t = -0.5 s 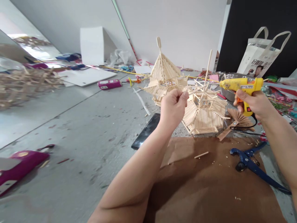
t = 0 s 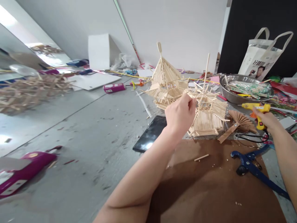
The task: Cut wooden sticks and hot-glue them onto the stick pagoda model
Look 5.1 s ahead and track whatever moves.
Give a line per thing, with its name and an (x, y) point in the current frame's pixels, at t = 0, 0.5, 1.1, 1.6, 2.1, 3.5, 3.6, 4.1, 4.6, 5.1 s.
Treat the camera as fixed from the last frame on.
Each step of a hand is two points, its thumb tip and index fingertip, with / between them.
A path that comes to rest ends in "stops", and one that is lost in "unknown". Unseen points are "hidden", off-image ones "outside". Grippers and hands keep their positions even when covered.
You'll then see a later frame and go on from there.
yellow hot glue gun: (248, 109) (250, 120) hidden hidden hidden hidden hidden hidden hidden hidden
left hand: (192, 101)/(191, 107) (195, 102)/(193, 108) (196, 101)/(194, 107) (196, 101)/(193, 108) (196, 101)/(194, 107) (196, 104)/(196, 108) (196, 103)/(196, 110) (196, 103)/(195, 113) stops

